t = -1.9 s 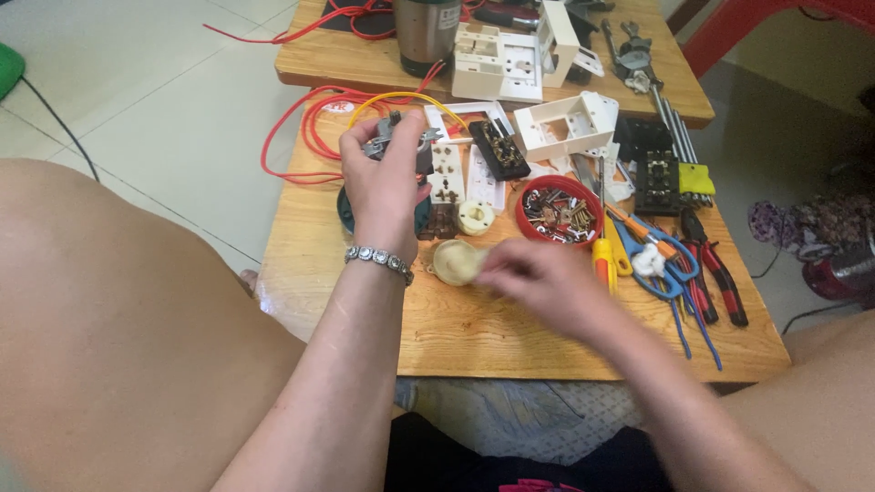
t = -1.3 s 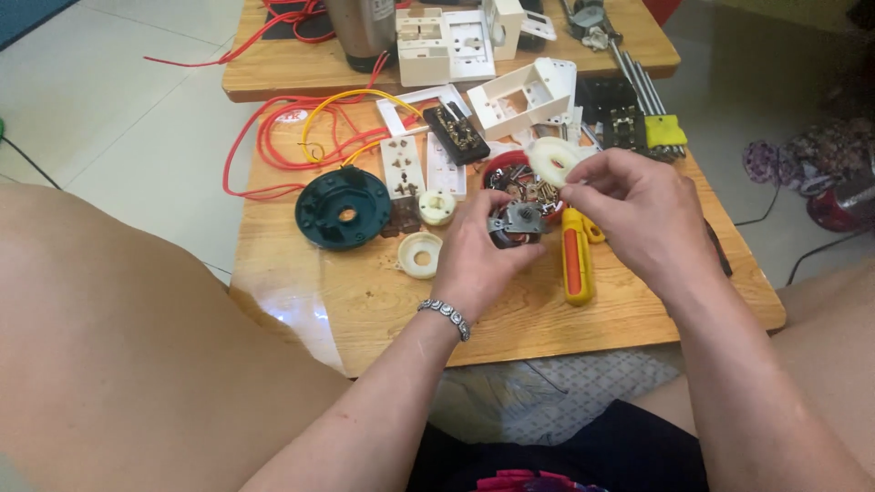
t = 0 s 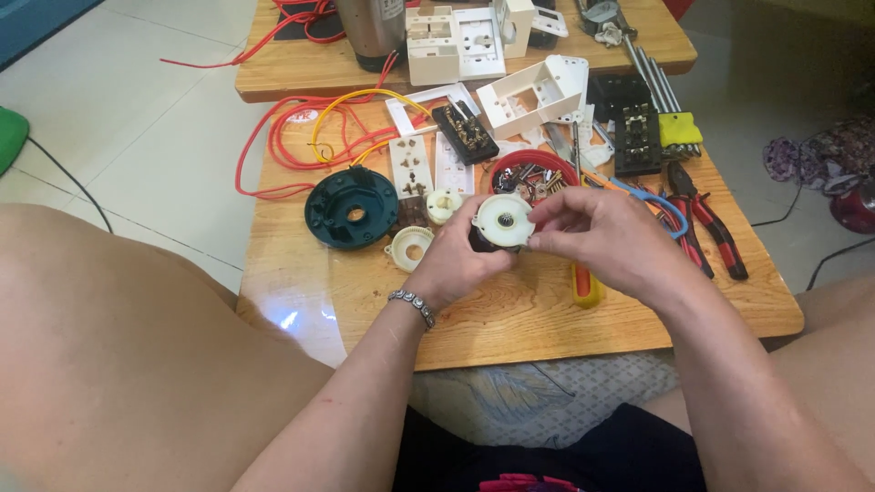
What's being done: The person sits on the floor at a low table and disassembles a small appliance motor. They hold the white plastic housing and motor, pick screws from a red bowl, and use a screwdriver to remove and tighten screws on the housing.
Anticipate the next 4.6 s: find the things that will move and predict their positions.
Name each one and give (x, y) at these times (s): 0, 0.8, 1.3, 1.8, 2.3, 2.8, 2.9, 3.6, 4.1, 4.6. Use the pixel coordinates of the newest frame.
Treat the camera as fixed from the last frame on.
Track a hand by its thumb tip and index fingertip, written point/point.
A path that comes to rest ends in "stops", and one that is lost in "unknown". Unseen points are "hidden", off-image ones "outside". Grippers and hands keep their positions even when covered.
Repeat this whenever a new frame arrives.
left hand: (515, 262)/(507, 202) (511, 264)/(511, 203) (510, 264)/(512, 206) (497, 260)/(494, 193) (526, 260)/(505, 193) (511, 259)/(508, 204) (505, 256)/(503, 200) (520, 263)/(501, 207) stops
right hand: (536, 249)/(535, 230) (538, 214)/(542, 210) (530, 217)/(534, 210) (528, 221)/(539, 210) (533, 223)/(539, 214) (528, 225)/(528, 220) (522, 226)/(524, 219) (526, 231)/(524, 218) (522, 230)/(531, 218) (527, 221)/(530, 217)

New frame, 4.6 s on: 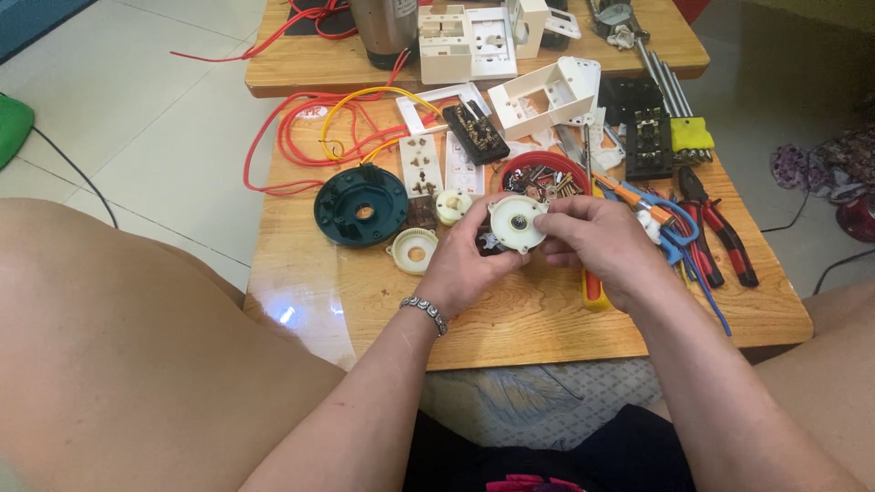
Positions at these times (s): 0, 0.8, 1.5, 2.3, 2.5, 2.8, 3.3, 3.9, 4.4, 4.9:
small electric motor: (494, 239) (492, 240) (479, 232) stops
round white plastic motor housing: (518, 223) (518, 222) (500, 214) stops
red bowl of screws: (544, 183) (544, 183) (548, 202) (556, 205) stops
left hand: (534, 263)/(515, 199) (534, 263)/(514, 202) (519, 252)/(492, 200) (520, 251)/(493, 196) (519, 250)/(491, 197) (517, 251)/(489, 198) (518, 251)/(488, 199) (516, 250)/(491, 203) (516, 251)/(492, 202) (517, 252)/(495, 209)
right hand: (539, 223)/(541, 219) (545, 208)/(549, 214) (581, 238)/(563, 233) (564, 227)/(531, 230) (571, 216)/(539, 215) (588, 203)/(581, 184) (579, 191)/(587, 188) (594, 206)/(604, 210) (586, 183)/(584, 179) (598, 202)/(612, 203)

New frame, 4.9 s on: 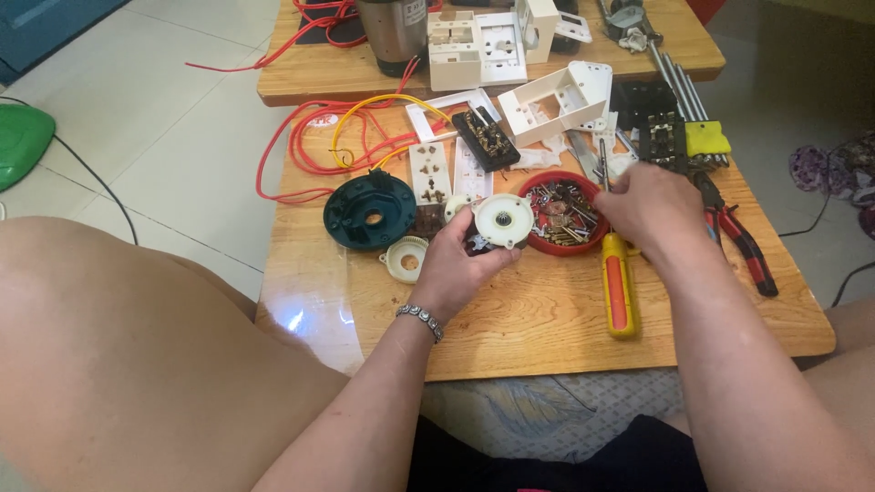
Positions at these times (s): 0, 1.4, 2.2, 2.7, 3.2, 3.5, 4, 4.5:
right hand: (604, 206)/(619, 207) (553, 221)/(533, 220) (566, 219)/(541, 218) (589, 210)/(566, 209) (585, 211)/(558, 207) (580, 208)/(551, 197) (581, 205)/(556, 202) (582, 205)/(549, 200)

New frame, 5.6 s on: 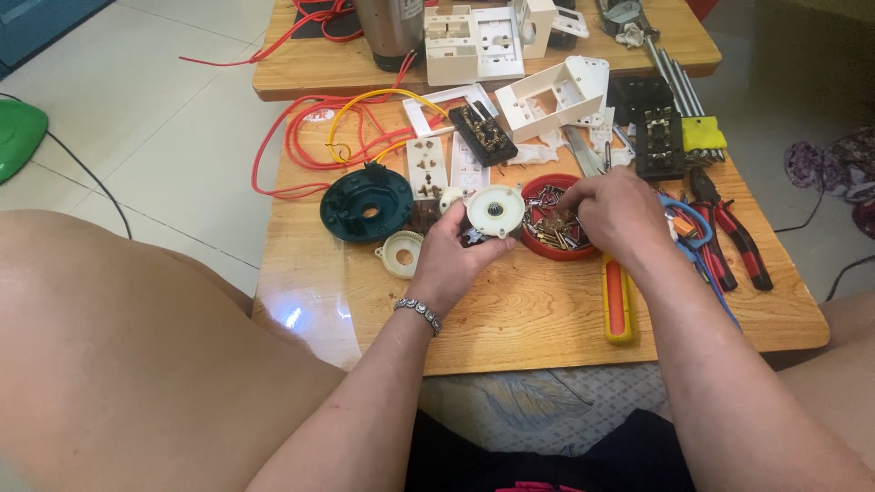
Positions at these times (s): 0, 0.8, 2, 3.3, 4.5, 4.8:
right hand: (592, 204)/(559, 210) (584, 209)/(577, 201) (589, 204)/(564, 194) (592, 198)/(567, 195) (592, 197)/(563, 199) (593, 198)/(560, 202)

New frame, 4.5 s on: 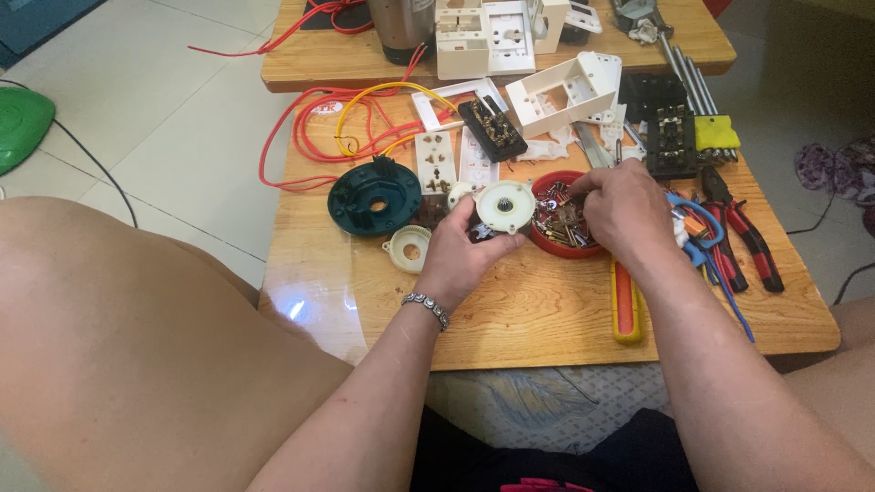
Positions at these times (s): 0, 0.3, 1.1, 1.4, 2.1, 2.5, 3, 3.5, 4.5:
right hand: (601, 195)/(571, 196) (602, 195)/(569, 200) (608, 195)/(577, 193) (620, 191)/(587, 184) (591, 196)/(549, 198) (594, 197)/(559, 193) (561, 190)/(549, 187) (554, 193)/(552, 192) (549, 195)/(553, 200)

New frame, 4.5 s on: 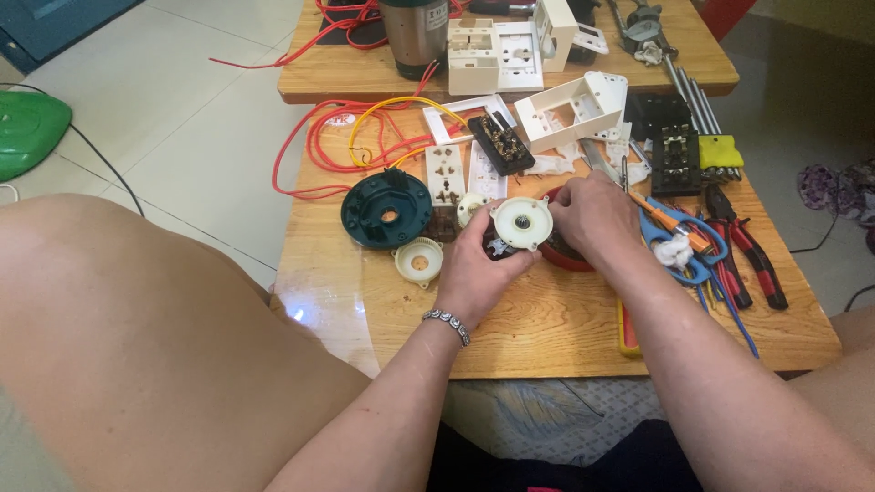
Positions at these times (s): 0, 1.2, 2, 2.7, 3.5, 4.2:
small metal screw: hidden (562, 204) (543, 223) (545, 219) (540, 210) (542, 208)
right hand: (555, 208)/(559, 213) (571, 200)/(573, 188) (552, 227)/(547, 220) (552, 225)/(547, 214) (553, 220)/(543, 209) (558, 215)/(548, 207)

